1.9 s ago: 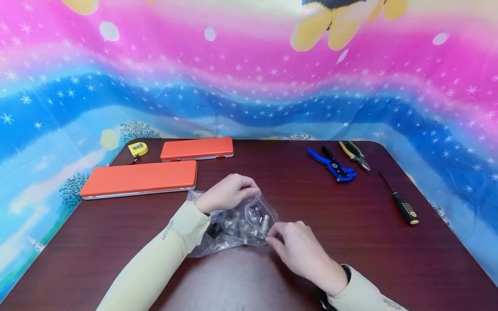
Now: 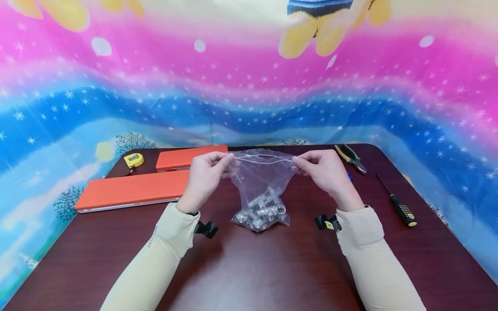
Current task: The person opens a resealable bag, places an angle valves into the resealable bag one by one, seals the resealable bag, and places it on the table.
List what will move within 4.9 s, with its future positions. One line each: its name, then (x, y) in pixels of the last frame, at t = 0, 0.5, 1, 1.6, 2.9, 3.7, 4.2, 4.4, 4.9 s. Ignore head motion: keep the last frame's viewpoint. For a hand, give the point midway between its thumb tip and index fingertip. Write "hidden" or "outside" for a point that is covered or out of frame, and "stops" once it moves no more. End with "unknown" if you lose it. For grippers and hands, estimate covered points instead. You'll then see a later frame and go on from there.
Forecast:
clear resealable bag of metal angle valves: (262, 190) (263, 189) (266, 189) (266, 189) (266, 203) (262, 213) stops
left hand: (232, 156) (229, 153) (229, 154) (233, 156) (252, 173) (253, 179) stops
right hand: (289, 161) (300, 152) (300, 151) (291, 154) (262, 177) (261, 182) (258, 184) stops

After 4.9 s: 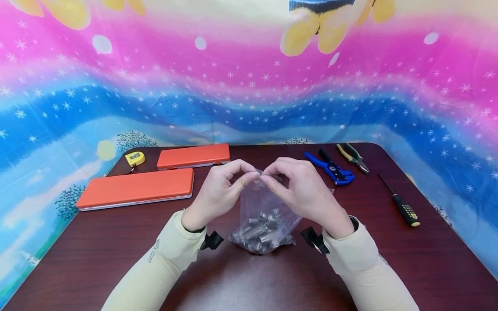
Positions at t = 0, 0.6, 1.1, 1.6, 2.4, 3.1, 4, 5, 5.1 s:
clear resealable bag of metal angle valves: (263, 213) (261, 204) (275, 206) (274, 212) (274, 213) (275, 214) (274, 211) stops
left hand: (254, 177) (242, 166) (249, 169) (257, 180) (259, 184) (258, 182) (254, 176) (247, 175) (247, 175)
right hand: (258, 180) (272, 174) (278, 175) (267, 182) (261, 185) (262, 185) (269, 181) (282, 177) (283, 177)

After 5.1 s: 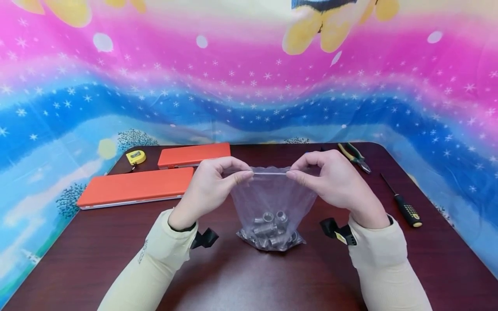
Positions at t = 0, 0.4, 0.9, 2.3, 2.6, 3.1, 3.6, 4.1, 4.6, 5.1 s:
clear resealable bag of metal angle valves: (272, 208) (270, 208) (270, 210) (262, 203) (261, 202) (262, 201) (261, 206) (259, 207) (261, 207) (263, 206)
left hand: (249, 174) (246, 174) (248, 176) (236, 167) (235, 167) (232, 164) (242, 171) stops
right hand: (285, 177) (284, 175) (276, 179) (292, 173) (297, 172) (303, 170) (253, 171) (245, 175) (253, 175) (275, 177)

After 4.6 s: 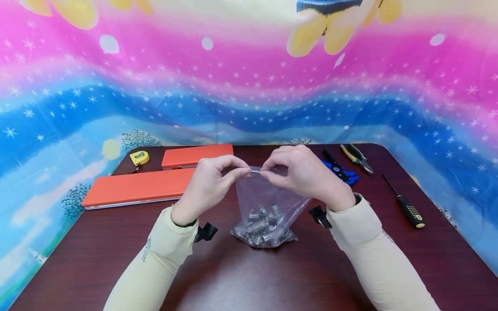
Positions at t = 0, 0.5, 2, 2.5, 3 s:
clear resealable bag of metal angle valves: (267, 207) (269, 206) (272, 200) (278, 205) (270, 221)
left hand: (246, 171) (246, 171) (235, 164) (231, 176) (241, 173)
right hand: (259, 176) (280, 178) (308, 169) (321, 175) (289, 175)

